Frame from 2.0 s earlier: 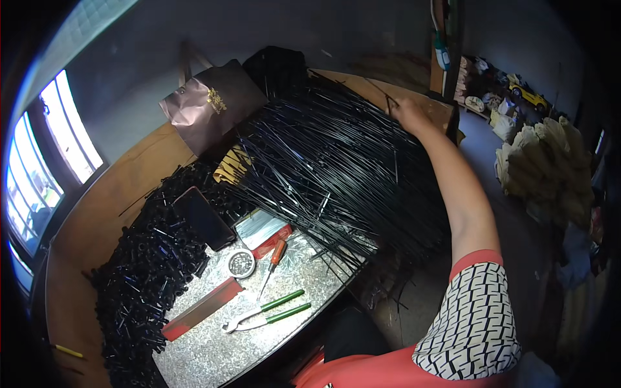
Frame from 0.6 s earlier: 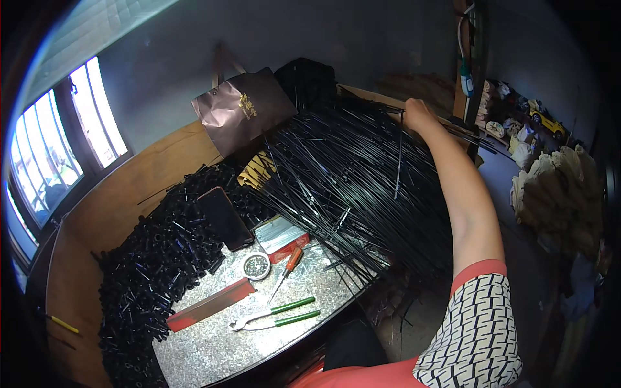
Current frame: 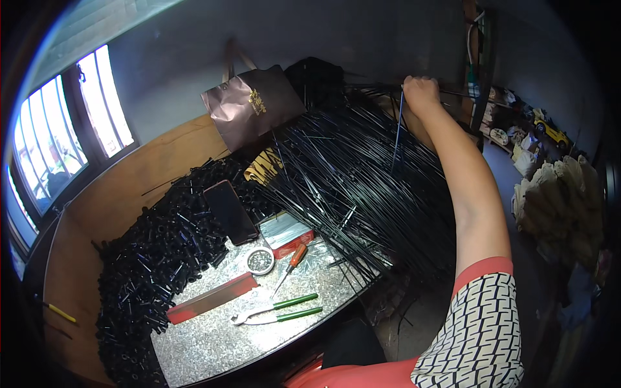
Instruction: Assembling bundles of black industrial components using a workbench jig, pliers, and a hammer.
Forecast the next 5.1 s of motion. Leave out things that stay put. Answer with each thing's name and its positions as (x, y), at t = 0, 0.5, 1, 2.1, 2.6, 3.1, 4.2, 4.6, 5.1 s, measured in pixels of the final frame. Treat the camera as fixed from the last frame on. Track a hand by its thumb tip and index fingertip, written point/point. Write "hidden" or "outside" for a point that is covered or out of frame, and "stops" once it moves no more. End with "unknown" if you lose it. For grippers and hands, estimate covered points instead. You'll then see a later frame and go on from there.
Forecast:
bundle of black umbrella ribs: (423, 91) (417, 91) (406, 69) (183, 256) (151, 290) (170, 300) (241, 334) stops
left hand: outside outside outside (212, 282)/(149, 251) (120, 280)/(116, 277) (155, 268)/(154, 258) (270, 364)/(256, 339) (274, 366)/(245, 332) (269, 360)/(245, 328)
right hand: (410, 86)/(414, 88) (415, 92)/(413, 91) (407, 74)/(404, 73) (186, 253)/(181, 245) (194, 287)/(179, 275) (248, 357)/(258, 357) (310, 383)/(313, 372) (292, 317)/(282, 302) (310, 292)/(301, 280)

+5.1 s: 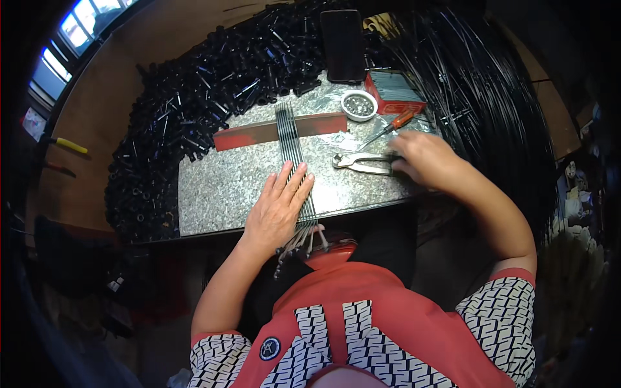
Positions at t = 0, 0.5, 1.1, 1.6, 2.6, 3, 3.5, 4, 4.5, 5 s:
bundle of black umbrella ribs: (297, 179) (299, 172) (299, 169) stops
right hand: (400, 165)/(398, 147) (407, 88)/(405, 89) (357, 93)/(351, 88) (321, 113)/(320, 107) (321, 112)/(318, 107) (318, 113)/(315, 107) (319, 113)/(315, 107) (324, 109)/(325, 106) (311, 110)/(311, 107) (402, 82)/(402, 84)

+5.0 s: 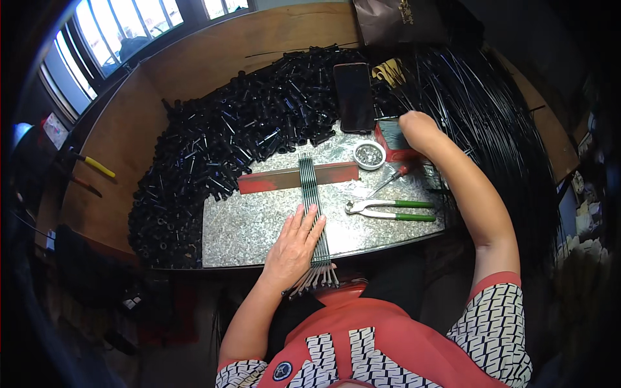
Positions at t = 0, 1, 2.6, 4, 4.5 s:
right hand: (406, 129)/(406, 130) (337, 156)/(336, 153) (332, 156)/(321, 148) (331, 156)/(319, 148) (326, 158)/(322, 154)

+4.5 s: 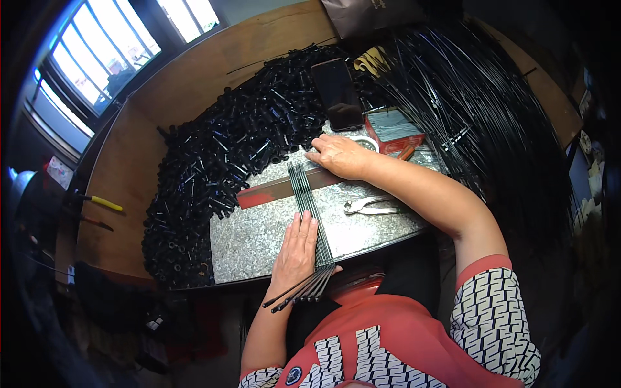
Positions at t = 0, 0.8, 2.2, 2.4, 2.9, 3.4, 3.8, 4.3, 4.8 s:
thin silver wire: (306, 160) (305, 157) (300, 161) (299, 159) (299, 161) (298, 160) (296, 163) (292, 170) (292, 170)
left hand: (340, 268)/(312, 220) (331, 270)/(313, 220) (329, 272)/(313, 221) (330, 271)/(312, 220) (332, 272)/(312, 221) (336, 268)/(310, 222) (337, 270)/(312, 221) (340, 268)/(317, 220) (332, 265)/(324, 223)
right hand: (320, 161)/(316, 157) (313, 163)/(316, 161) (309, 165)/(304, 161) (309, 164)/(301, 158) (311, 164)/(301, 159) (308, 164)/(305, 161) (310, 163)/(299, 157) (367, 122)/(355, 115) (405, 121)/(405, 123)

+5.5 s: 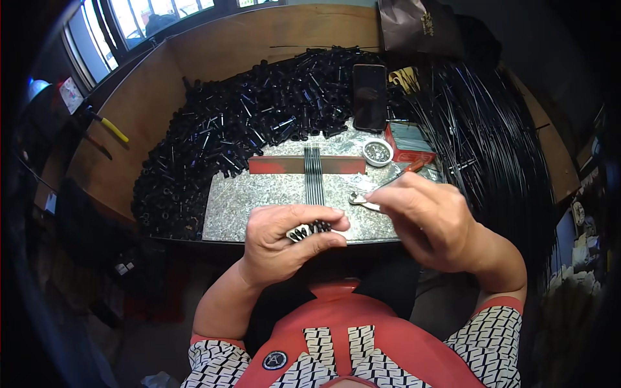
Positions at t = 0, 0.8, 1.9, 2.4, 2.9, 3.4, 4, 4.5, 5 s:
bundle of black umbrella ribs: (314, 199) (322, 200) (321, 199) (322, 197) (322, 196) (323, 192) stops
thin silver wire: hidden (357, 212) (358, 214) (354, 218) (345, 222) stops
left hand: (337, 236)/(340, 214) (334, 226)/(340, 216) (346, 232)/(349, 216) (348, 242)/(349, 218) (352, 254)/(351, 217) stops
right hand: (397, 207)/(377, 192) (399, 220)/(374, 204) (397, 215)/(383, 203) (393, 221)/(374, 207) (388, 223)/(363, 205) (388, 229)/(365, 210) (379, 230)/(354, 209) (385, 228)/(361, 208) (380, 234)/(354, 209)

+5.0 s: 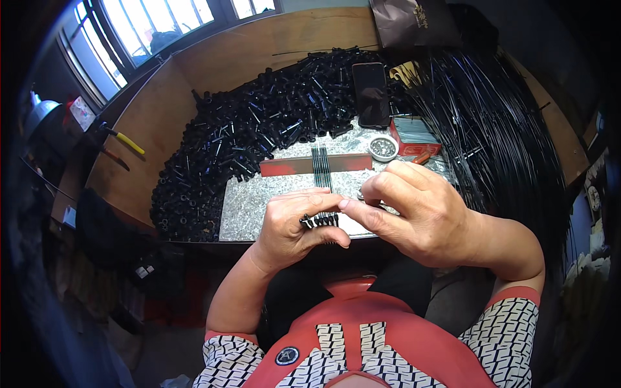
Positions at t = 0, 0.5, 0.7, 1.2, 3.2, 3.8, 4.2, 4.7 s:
bundle of black umbrella ribs: (323, 185) (325, 203) (325, 199) (323, 195) (293, 225) (387, 178) (344, 218) (351, 219)
thin silver wire: (337, 213) (334, 214) (333, 210) (323, 209) hidden hidden (360, 224) (372, 237)
left hand: (351, 244)/(345, 201) (334, 252)/(339, 195) (320, 230)/(326, 202) (335, 230)/(335, 202) (262, 214)/(271, 210) (343, 265)/(351, 252) (307, 234)/(310, 217) (348, 214)/(329, 154)
right hand: (376, 222)/(346, 199) (369, 228)/(345, 207) (372, 222)/(350, 202) (376, 220)/(345, 198) (322, 226)/(300, 229) (346, 207)/(345, 210) (329, 253)/(334, 247) (338, 274)/(334, 267)

